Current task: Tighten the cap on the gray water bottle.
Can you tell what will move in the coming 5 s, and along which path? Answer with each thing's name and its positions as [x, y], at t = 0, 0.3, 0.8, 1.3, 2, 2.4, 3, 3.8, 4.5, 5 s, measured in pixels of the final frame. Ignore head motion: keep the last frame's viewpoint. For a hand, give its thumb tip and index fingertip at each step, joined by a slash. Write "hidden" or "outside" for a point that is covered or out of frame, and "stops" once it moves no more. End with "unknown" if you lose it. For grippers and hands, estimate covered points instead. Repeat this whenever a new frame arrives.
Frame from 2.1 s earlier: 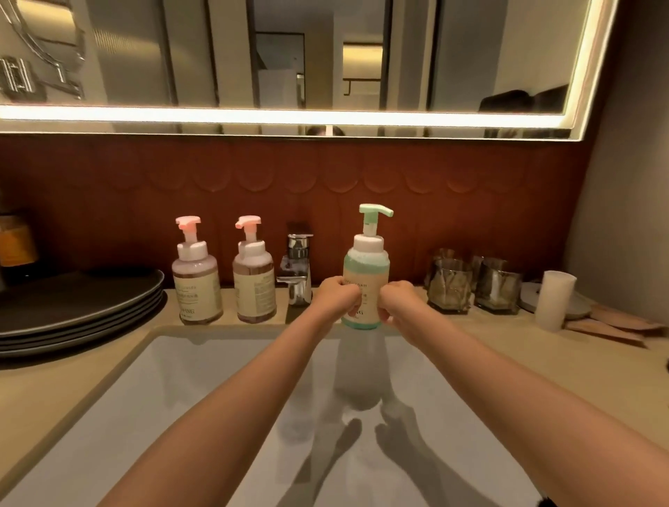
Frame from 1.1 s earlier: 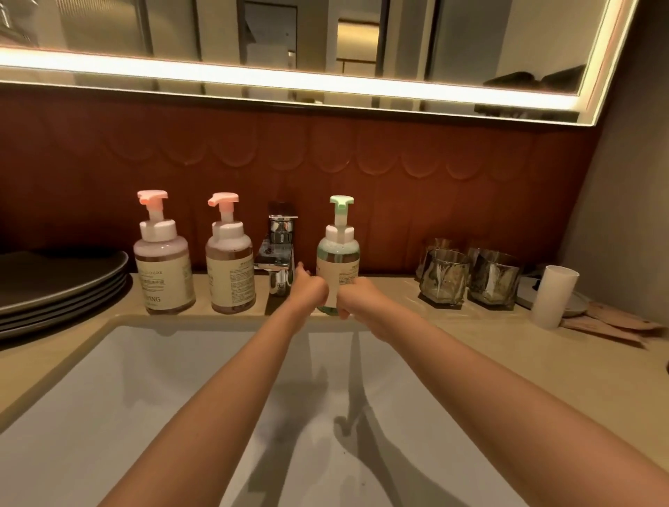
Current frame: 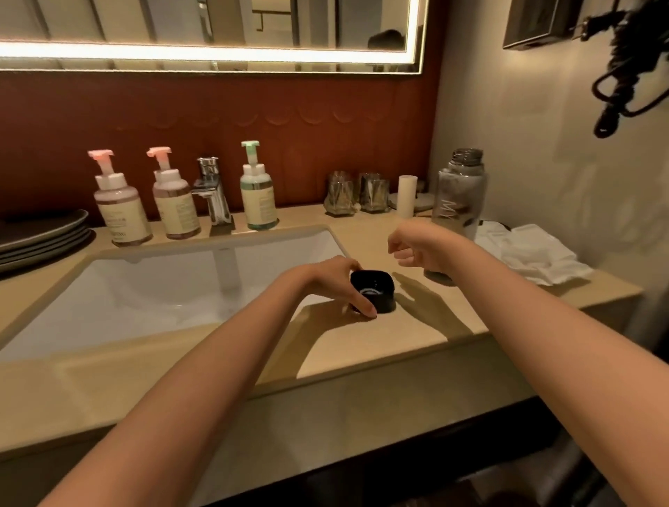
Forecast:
black bottle cap: [373, 291] [375, 237] [407, 178] [453, 153] [459, 155] stops
left hand: [377, 307]/[362, 271] [384, 260]/[369, 231] [429, 192]/[413, 182] [486, 138]/[455, 134] [481, 157]/[488, 129] [505, 151]/[453, 147] [501, 149]/[449, 146] [508, 143]/[445, 137] [490, 152]/[454, 146] [482, 158]/[461, 146]
right hand: [390, 250]/[387, 243] [444, 187]/[425, 177] [430, 207]/[480, 184] [435, 205]/[470, 187] [434, 206]/[468, 193] stops

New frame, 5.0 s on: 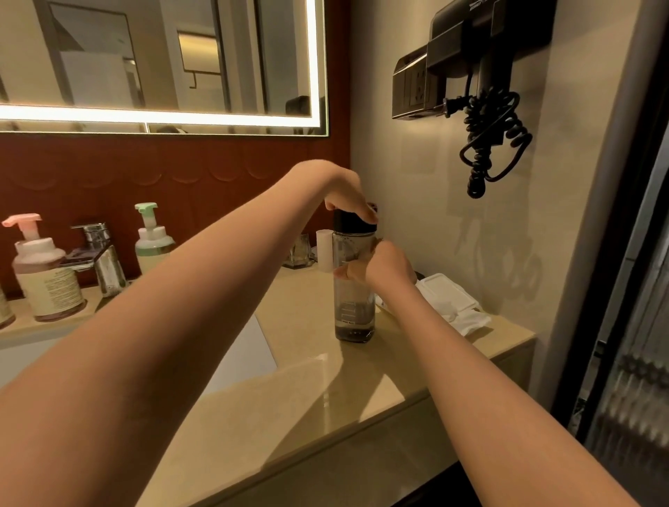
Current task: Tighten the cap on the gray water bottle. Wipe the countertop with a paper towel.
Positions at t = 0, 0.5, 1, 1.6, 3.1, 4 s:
black bottle cap: [355, 218] [355, 218] [355, 217] [338, 210] [367, 197] [367, 197]
gray water bottle: [354, 282] [354, 281] [354, 281] [338, 265] [365, 237] [365, 237]
left hand: [372, 220]/[356, 207] [358, 213]/[358, 197] [343, 219]/[374, 197] [340, 276]/[318, 254] [378, 261]/[381, 245] [407, 290]/[406, 278]
right hand: [333, 264]/[368, 253] [332, 265]/[365, 252] [333, 266]/[361, 248] [317, 255]/[352, 231] [405, 273]/[414, 270] [434, 288]/[437, 287]

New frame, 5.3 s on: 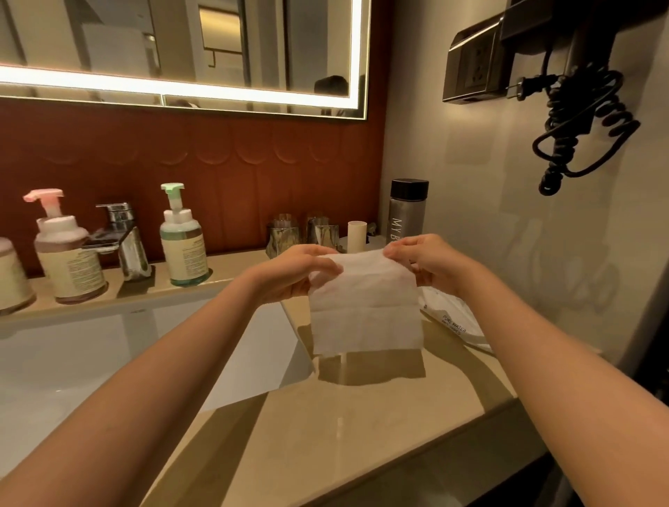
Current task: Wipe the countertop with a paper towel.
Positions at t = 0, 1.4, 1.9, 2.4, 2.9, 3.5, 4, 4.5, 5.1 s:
white paper towel: [365, 303] [325, 314] [313, 297] [345, 288] [343, 300] [344, 322] [372, 325] [351, 355] [430, 379]
left hand: [344, 271]/[349, 263] [331, 320]/[316, 293] [317, 294]/[301, 274] [351, 291]/[341, 272] [344, 309]/[335, 287] [350, 334]/[336, 304] [377, 337]/[363, 308] [364, 376]/[347, 333] [447, 400]/[422, 349]
right hand: [381, 253]/[378, 256] [318, 303]/[319, 294] [304, 280]/[307, 274] [343, 284]/[345, 274] [333, 296]/[340, 287] [336, 319]/[336, 305] [370, 324]/[372, 305] [341, 347]/[348, 330] [424, 365]/[424, 346]

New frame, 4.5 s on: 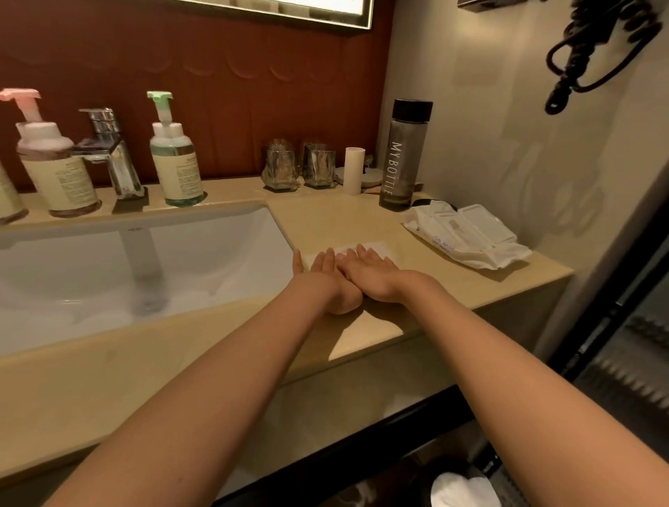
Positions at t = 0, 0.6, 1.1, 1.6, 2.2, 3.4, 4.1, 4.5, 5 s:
white paper towel: [347, 269] [418, 288] [373, 305] [330, 307] [269, 325] outside outside outside outside
left hand: [359, 285]/[344, 250] [433, 303]/[413, 263] [381, 322]/[369, 276] [334, 320]/[317, 277] [274, 337]/[257, 291] outside outside outside outside
right hand: [338, 259]/[344, 248] [415, 274]/[415, 262] [364, 287]/[370, 272] [309, 288]/[320, 272] [241, 308]/[261, 285] outside/[11, 341] outside outside outside

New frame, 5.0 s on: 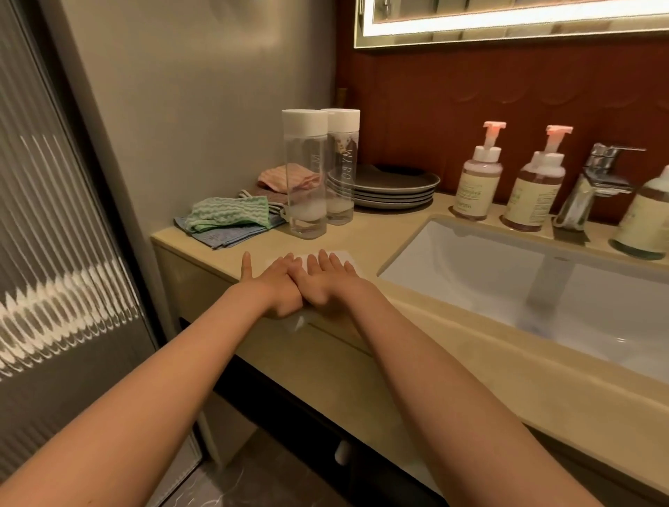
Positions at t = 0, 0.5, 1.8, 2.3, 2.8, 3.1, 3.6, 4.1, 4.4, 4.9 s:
white paper towel: [308, 282] [293, 266] [396, 244] [401, 239] [377, 254] [356, 254] [316, 255] [287, 258] [288, 269] [316, 285]
left hand: [306, 291]/[300, 257] [292, 274]/[285, 243] [391, 240]/[384, 222] [398, 235]/[392, 218] [376, 254]/[368, 230] [352, 260]/[347, 235] [314, 266]/[311, 240] [287, 271]/[284, 242] [284, 278]/[278, 248] [308, 298]/[304, 263]
right hand: [294, 263]/[311, 255] [278, 248]/[294, 243] [378, 223]/[387, 223] [383, 219]/[390, 219] [359, 236]/[372, 231] [335, 238]/[351, 235] [298, 243]/[318, 237] [272, 248]/[295, 241] [269, 258]/[294, 249] [296, 276]/[320, 264]

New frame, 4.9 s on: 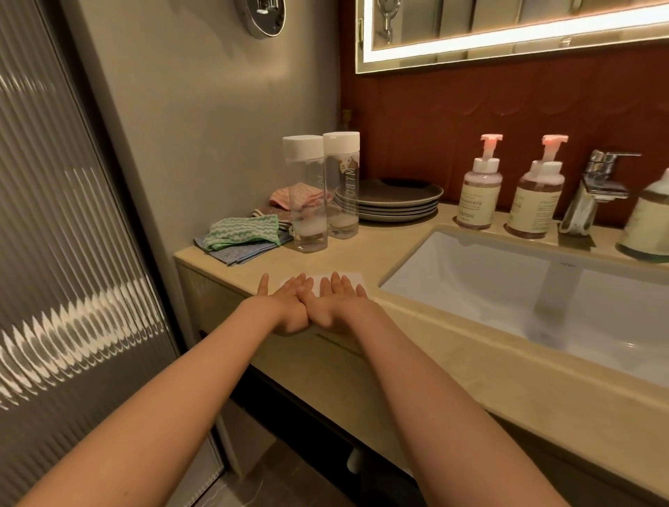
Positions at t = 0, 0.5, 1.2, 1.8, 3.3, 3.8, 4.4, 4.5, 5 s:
white paper towel: [321, 296] [369, 316] [475, 362] outside hidden hidden hidden hidden hidden
left hand: [313, 308]/[310, 276] [365, 325]/[361, 287] [485, 367]/[471, 317] outside unknown
right hand: [301, 288]/[325, 276] [354, 301]/[377, 289] [470, 339]/[491, 322] outside unknown

